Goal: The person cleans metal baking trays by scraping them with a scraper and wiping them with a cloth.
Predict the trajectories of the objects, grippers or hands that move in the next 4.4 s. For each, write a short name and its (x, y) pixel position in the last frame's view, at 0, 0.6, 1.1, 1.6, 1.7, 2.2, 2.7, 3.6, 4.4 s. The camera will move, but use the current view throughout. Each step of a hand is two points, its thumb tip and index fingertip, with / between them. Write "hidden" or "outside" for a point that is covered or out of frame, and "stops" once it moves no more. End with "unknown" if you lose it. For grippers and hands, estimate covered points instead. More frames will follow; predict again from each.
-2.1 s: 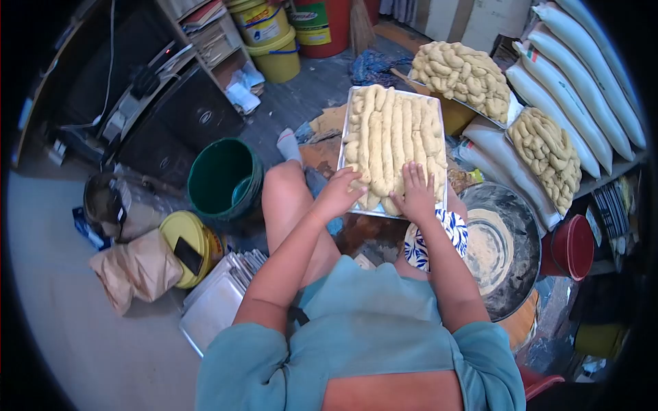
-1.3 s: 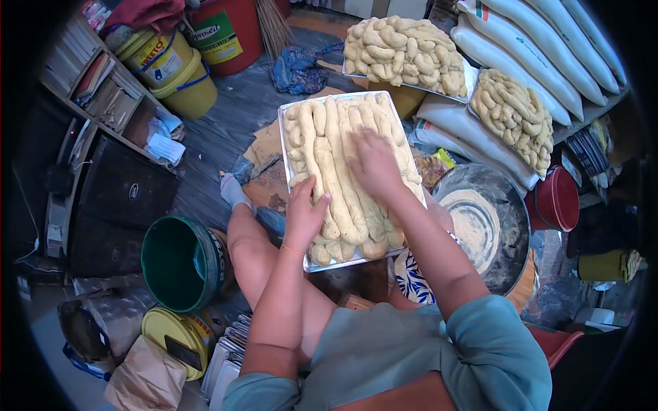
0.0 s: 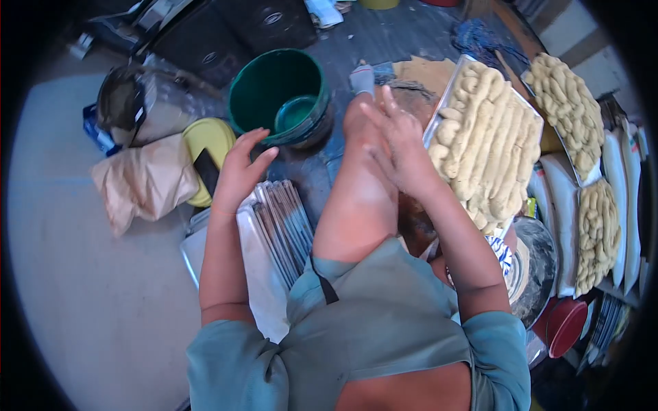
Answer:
empty metal baking tray: (247, 269) (240, 284) (215, 293) (245, 286) (246, 282) (217, 271) (278, 158) (318, 165) (328, 168)
left hand: (275, 151)/(267, 134) (243, 219)/(232, 217) (198, 182)/(196, 187) (240, 212)/(233, 210) (242, 215)/(235, 211) (227, 187)/(220, 186) (349, 109)/(344, 71) (250, 197)/(254, 201) (210, 185)/(202, 179)
right hand: (371, 141)/(366, 111) (326, 212)/(309, 193) (315, 229)/(302, 209) (314, 232)/(298, 212) (312, 237)/(297, 217) (299, 236)/(288, 210) (326, 183)/(324, 161) (411, 113)/(401, 116) (395, 116)/(403, 96)

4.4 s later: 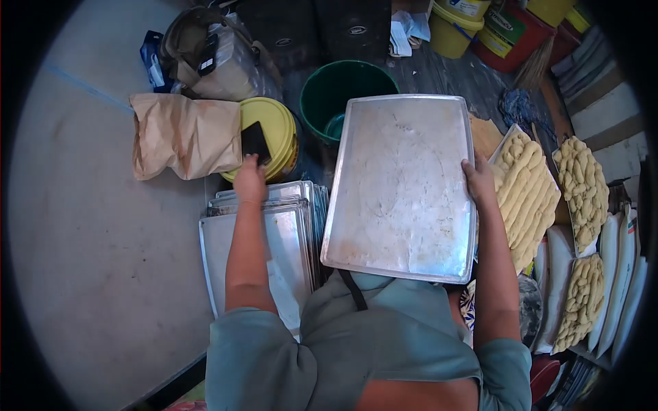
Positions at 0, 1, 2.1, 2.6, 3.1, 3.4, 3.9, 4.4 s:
empty metal baking tray: (401, 187) (406, 183) (376, 179) (376, 175) (355, 171) (347, 171) (355, 166) (345, 164)
left hand: (259, 165)/(253, 155) (329, 176)/(332, 172) (319, 167)/(320, 164) (322, 162)/(318, 157) (321, 156)/(315, 154) (318, 157)/(311, 155) (325, 153)/(319, 149) (317, 153)/(311, 151)
right hand: (464, 161)/(471, 146) (465, 175)/(471, 162) (470, 213)/(460, 191) (426, 226)/(425, 217) (437, 227)/(439, 219) (435, 225)/(437, 219) (432, 218)/(433, 212) (426, 212)/(427, 205)

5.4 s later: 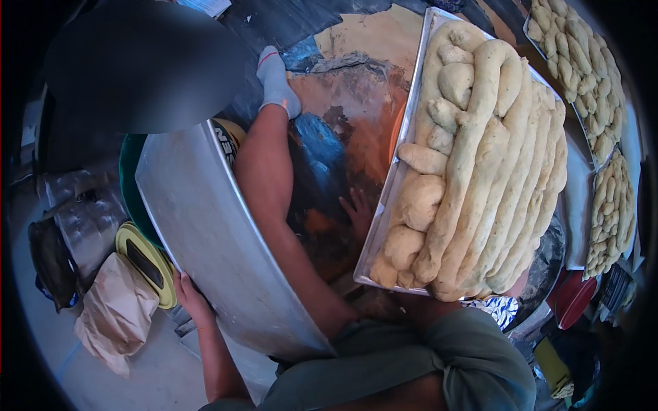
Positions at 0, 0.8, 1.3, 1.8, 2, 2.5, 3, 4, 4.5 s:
empty metal baking tray: (221, 241) (262, 239) (263, 277) (265, 279) (261, 273) (253, 278) (255, 278) (244, 291) (238, 298)
dark square scraper: hidden hidden (395, 325) (332, 378) (333, 369) (294, 320) (282, 345) (262, 368) (223, 346)
left hand: (181, 276)/(180, 267) (193, 276)/(187, 263) (184, 303)/(172, 281) (191, 299)/(184, 279) (194, 297)/(180, 279) (191, 300)/(171, 285) (191, 302)/(173, 284) (164, 312)/(173, 293) (161, 321)/(170, 301)
right hand: (354, 216)/(352, 206) (359, 242)/(356, 232) (404, 325)/(401, 314) (362, 388)/(338, 382) (354, 377)/(331, 366) (320, 324)/(284, 310) (298, 351)/(274, 335) (280, 375)/(250, 363) (241, 353)/(210, 335)

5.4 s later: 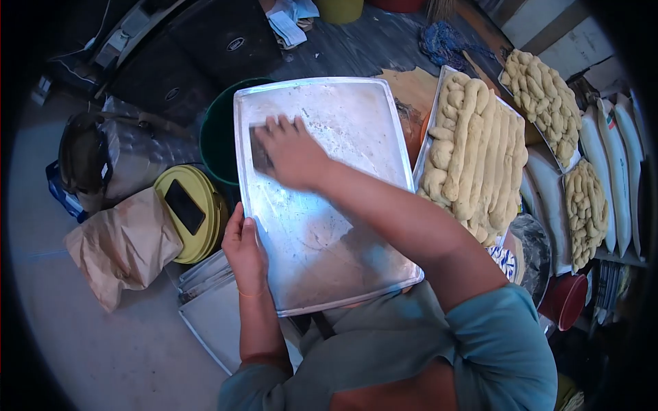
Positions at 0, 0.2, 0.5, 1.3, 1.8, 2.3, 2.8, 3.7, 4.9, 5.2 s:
empty metal baking tray: (324, 193) (322, 191) (325, 195) (325, 193) (321, 200) (325, 218) (318, 222) (320, 219) (332, 166) (325, 155)
dark square scraper: (264, 149) (273, 137) (294, 146) (347, 184) (366, 85) (342, 200) (337, 196) (382, 153) (473, 176) (478, 182)
left hand: (248, 219)/(242, 204) (246, 219)/(239, 205) (249, 221)/(243, 207) (246, 221)/(239, 207) (242, 230)/(235, 212) (265, 324)/(280, 286) (255, 319)/(251, 290) (224, 313)/(211, 282) (248, 245)/(245, 218) (241, 235)/(241, 208)
right hand: (263, 166)/(262, 127) (279, 149)/(270, 120) (297, 167)/(296, 129) (366, 192)/(350, 167) (378, 104)/(369, 74) (360, 225)/(347, 194) (352, 227)/(337, 201) (416, 168)/(431, 181) (491, 210)/(493, 202) (491, 229)/(501, 221)

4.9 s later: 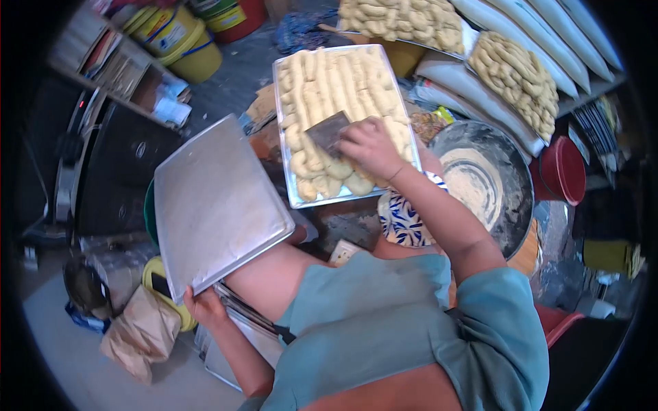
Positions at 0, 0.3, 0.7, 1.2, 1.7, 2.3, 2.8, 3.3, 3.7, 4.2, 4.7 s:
empty metal baking tray: (216, 206) (218, 199) (221, 191) (224, 186) (218, 189) (190, 212) (177, 211) (156, 225) (161, 236) (169, 243) (165, 237)
yellow patterned cloth: (425, 123) (425, 123) (425, 123) (425, 126) (407, 81) (214, 190) (207, 173) (133, 159) (184, 109) (120, 142) (163, 133)
left hand: (186, 288)/(182, 272) (185, 284)/(182, 267) (181, 276)/(179, 262) (181, 266)/(183, 254) (182, 270)/(180, 252) (191, 290)/(180, 272) (177, 280)/(162, 260) (168, 334)/(151, 304) (169, 357)/(154, 332) (179, 368)/(159, 341) (164, 356)/(147, 327)
right hand: (348, 154)/(343, 146) (355, 171)/(360, 157) (414, 105)/(419, 105) (420, 120)/(422, 117) (414, 75)/(412, 75) (211, 194)/(212, 174) (202, 189)/(195, 177) (135, 170)/(128, 148) (177, 89)/(199, 84) (107, 142)/(116, 121) (160, 128)/(170, 114)

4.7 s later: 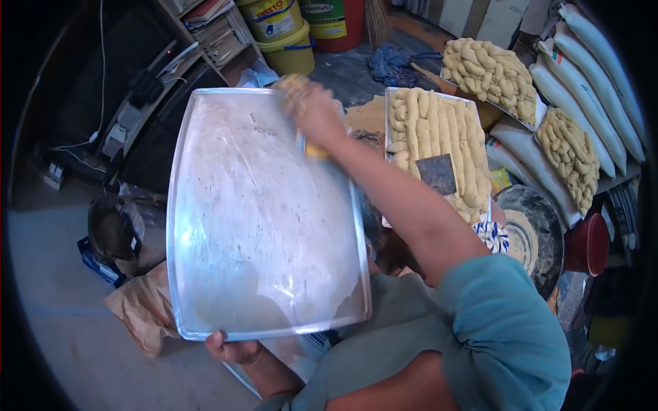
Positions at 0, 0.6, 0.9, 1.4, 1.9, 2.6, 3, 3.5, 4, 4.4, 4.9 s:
empty metal baking tray: (265, 214) (272, 194) (268, 190) (253, 184) (248, 170) (342, 103) (301, 119) (248, 160) (279, 200) (277, 214) (171, 190)
yellow patterned cloth: (302, 111) (287, 177) (331, 150) (354, 149) (332, 214) (371, 147) (403, 89) (316, 135) (285, 104) (226, 85) (262, 244)
left hand: (216, 338)/(204, 302) (217, 304)/(205, 268) (217, 294)/(203, 261) (206, 287)/(192, 257) (179, 259)/(176, 231) (362, 188)/(397, 138) (238, 272)/(232, 230) (198, 268)/(210, 225) (220, 315)/(229, 272) (206, 340)/(213, 300) (164, 258)/(159, 236)
right hand: (294, 106)/(305, 97) (280, 189)/(275, 162) (312, 154)/(316, 143) (354, 133)/(348, 138) (324, 204)/(321, 198) (361, 4)/(331, 25) (378, 104)/(356, 106) (317, 164)/(316, 151) (289, 129)/(288, 120) (232, 107)/(231, 81) (277, 264)/(259, 244)

